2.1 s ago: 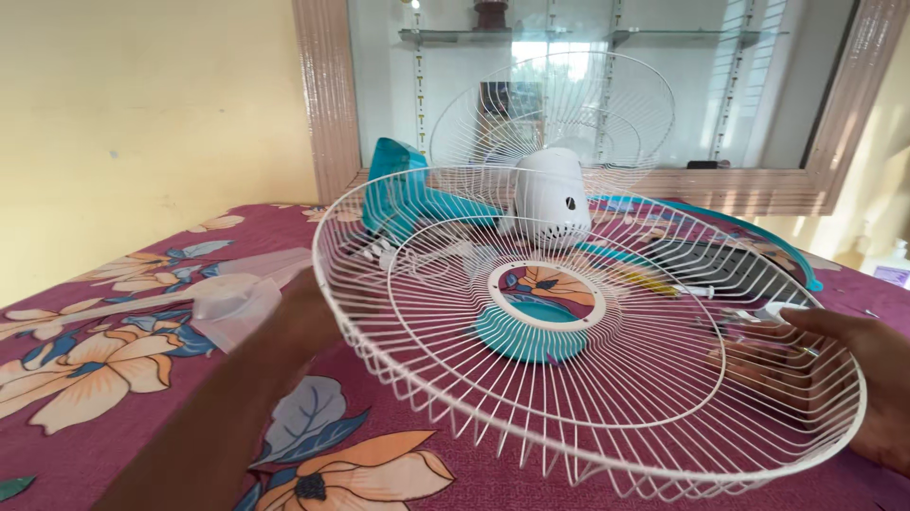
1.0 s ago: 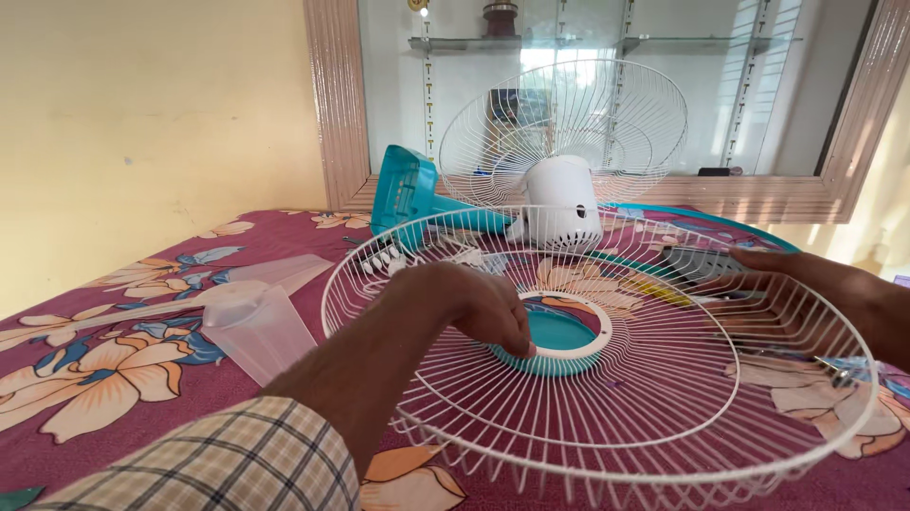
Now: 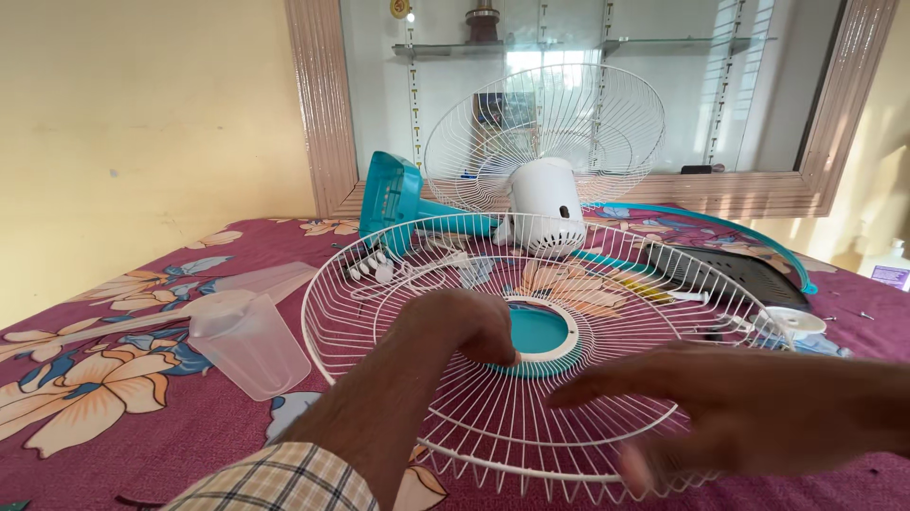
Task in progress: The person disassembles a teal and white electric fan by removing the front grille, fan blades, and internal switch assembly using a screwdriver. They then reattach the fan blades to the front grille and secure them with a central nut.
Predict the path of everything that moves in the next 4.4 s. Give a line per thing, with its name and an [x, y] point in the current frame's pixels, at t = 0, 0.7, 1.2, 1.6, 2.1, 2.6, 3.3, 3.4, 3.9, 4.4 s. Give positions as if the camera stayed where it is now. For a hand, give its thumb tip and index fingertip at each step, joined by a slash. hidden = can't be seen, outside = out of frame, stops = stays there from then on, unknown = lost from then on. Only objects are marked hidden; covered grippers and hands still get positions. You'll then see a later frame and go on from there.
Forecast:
white wire fan grille with center ring: [529, 332] [527, 335] [525, 340] [524, 343] [529, 345] [523, 345] [507, 336] stops
teal round center cap: [529, 338] [529, 338] [524, 340] [522, 343] [529, 344] [523, 345] [505, 336] stops
left hand: [516, 367]/[486, 337] [508, 372]/[486, 338] [523, 350]/[487, 334] [505, 353]/[466, 326] [510, 367]/[494, 330] [510, 370]/[498, 339] [482, 346]/[495, 327] [481, 346]/[495, 327] [470, 343]/[484, 336] [447, 353]/[479, 345]
right hand: [629, 434]/[582, 392] [545, 376]/[529, 358] [553, 380]/[540, 363] [557, 378]/[543, 364] [559, 381]/[546, 367] [552, 374]/[560, 375] [535, 358]/[539, 361] stops

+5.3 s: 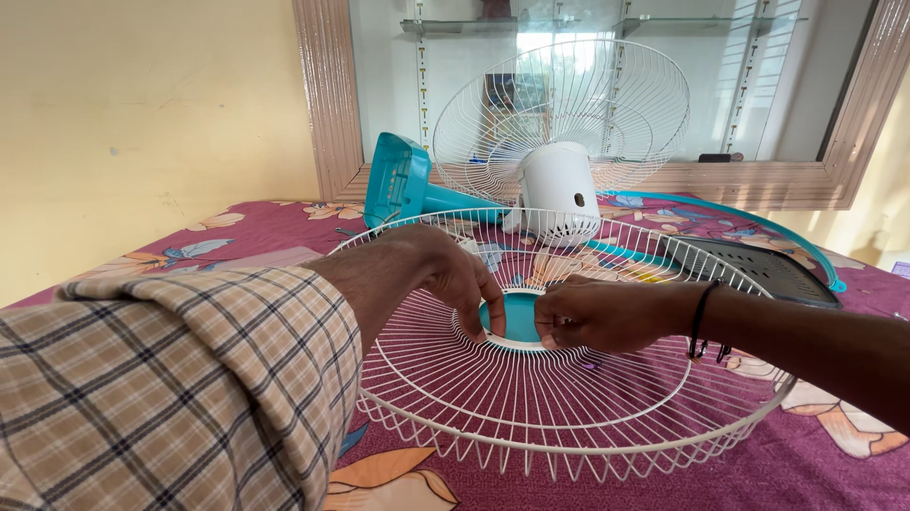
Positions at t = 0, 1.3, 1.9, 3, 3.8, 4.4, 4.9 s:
left hand: [480, 346]/[498, 337] [480, 342]/[513, 331] [561, 356]/[540, 323] [550, 355]/[556, 327] [550, 352]/[556, 329] [547, 314]/[539, 305] [687, 239]/[658, 222]
right hand: [542, 341]/[559, 343] [611, 279]/[601, 271] [613, 340]/[591, 320] [590, 347]/[574, 311] [590, 334]/[573, 310] [615, 322]/[587, 287] [763, 252]/[743, 249]

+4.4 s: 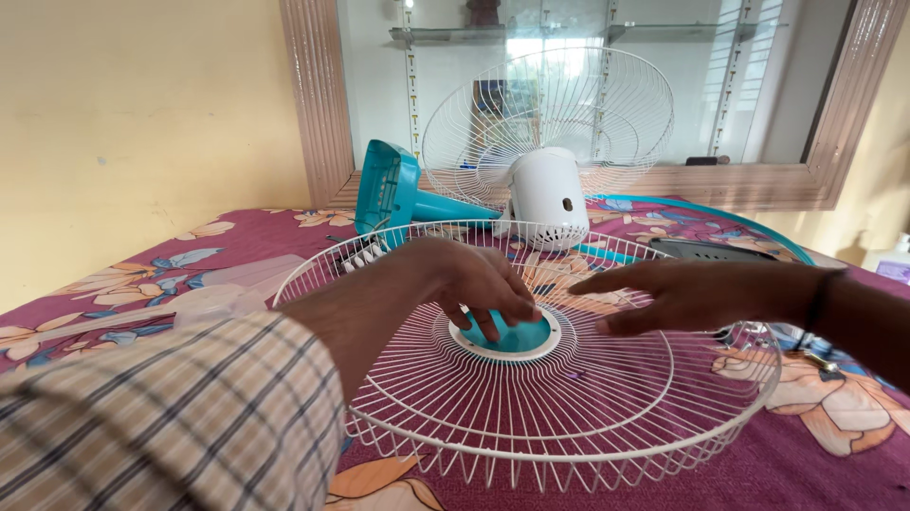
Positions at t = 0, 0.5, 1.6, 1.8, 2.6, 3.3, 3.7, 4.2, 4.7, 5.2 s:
white round plastic nut: hidden [807, 327] [807, 327] [807, 327] [884, 328] outside stops
small metal screw: hidden hidden hidden hidden hidden hidden [782, 334] [774, 340] [765, 347] [756, 353]
left hand: [540, 318]/[532, 309] [676, 245]/[648, 228] [688, 312]/[727, 276] [700, 316]/[733, 276] [757, 335]/[714, 283] [735, 332]/[705, 286] [690, 304]/[680, 259] [699, 310]/[675, 260] [689, 320]/[664, 271] [678, 322]/[653, 275]
right hand: [606, 327]/[580, 291] [752, 258]/[732, 254] [793, 396]/[766, 366] [789, 382]/[765, 355] outside/[887, 326] [866, 357]/[889, 361] [793, 346]/[799, 336] [769, 358]/[771, 356] [793, 351]/[781, 341] [768, 361]/[777, 357]

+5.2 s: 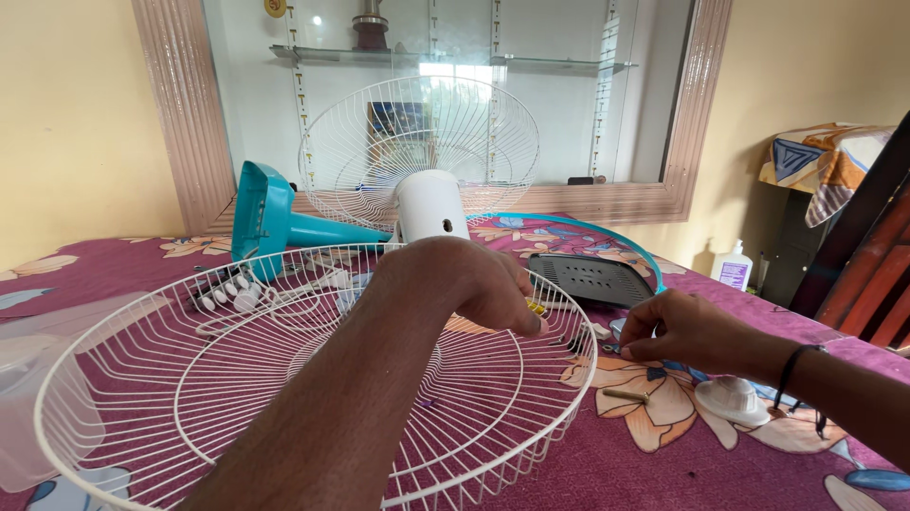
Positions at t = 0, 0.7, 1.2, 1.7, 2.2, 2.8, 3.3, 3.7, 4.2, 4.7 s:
small metal screw: [617, 351] [627, 274] [473, 266] [349, 349] [352, 373] [352, 371] [346, 370] [342, 369] [343, 367] hidden
left hand: [533, 332]/[519, 288] [442, 334]/[430, 291] [320, 358]/[329, 309] [325, 400]/[352, 352] [331, 406]/[329, 356] [334, 401]/[331, 343] [326, 395]/[323, 342] [317, 393]/[320, 342] [314, 401]/[319, 343] [301, 413]/[343, 361]
right hand: [625, 357]/[634, 352] [640, 284]/[633, 284] [481, 263]/[487, 278] [364, 349]/[358, 351] [361, 363]/[356, 371] [361, 362]/[354, 368] [348, 366]/[343, 371] [352, 361]/[344, 363] [353, 360]/[340, 361] [363, 353]/[361, 355]

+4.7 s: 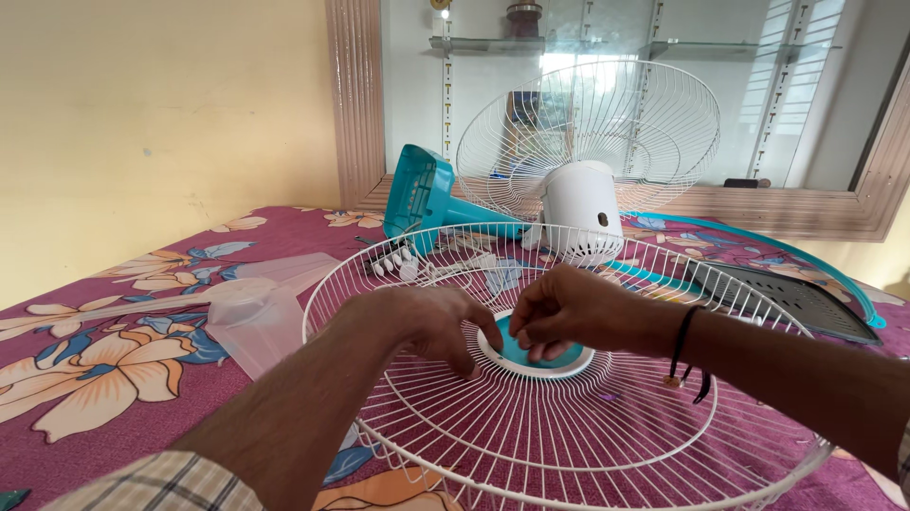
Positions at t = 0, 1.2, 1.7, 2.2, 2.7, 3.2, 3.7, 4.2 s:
left hand: [464, 387]/[497, 343] [457, 384]/[492, 355] [470, 381]/[494, 353] [476, 382]/[498, 358] [478, 384]/[498, 360] [483, 386]/[499, 363] [484, 386]/[500, 359] [482, 385]/[492, 348]
right hand: [521, 338]/[515, 339] [526, 351]/[524, 351] [527, 353]/[526, 354] [527, 349]/[533, 351] [527, 345]/[540, 353] [526, 344]/[541, 351] [521, 352]/[521, 357] [516, 349]/[505, 353]

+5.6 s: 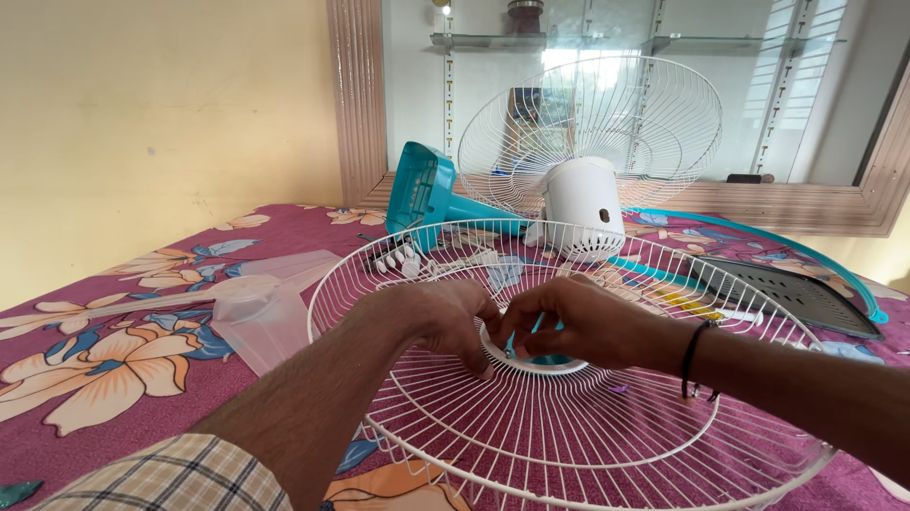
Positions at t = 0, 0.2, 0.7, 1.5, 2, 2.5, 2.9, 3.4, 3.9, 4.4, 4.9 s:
left hand: [488, 383]/[496, 349] [489, 382]/[496, 345] [492, 380]/[500, 339] [494, 381]/[498, 334] [488, 383]/[498, 351] [486, 383]/[489, 325] [488, 385]/[481, 319] [492, 379]/[505, 339] [488, 379]/[504, 335] [486, 381]/[505, 344] [525, 367]/[508, 333]
right hand: [518, 352]/[499, 345] [514, 359]/[499, 359] [510, 354]/[503, 353] [504, 358]/[523, 355] [520, 320]/[535, 343] [510, 356]/[507, 358] [503, 361]/[510, 360] [554, 337]/[543, 338] [554, 360]/[533, 347] [558, 361]/[535, 345] [572, 340]/[584, 322]

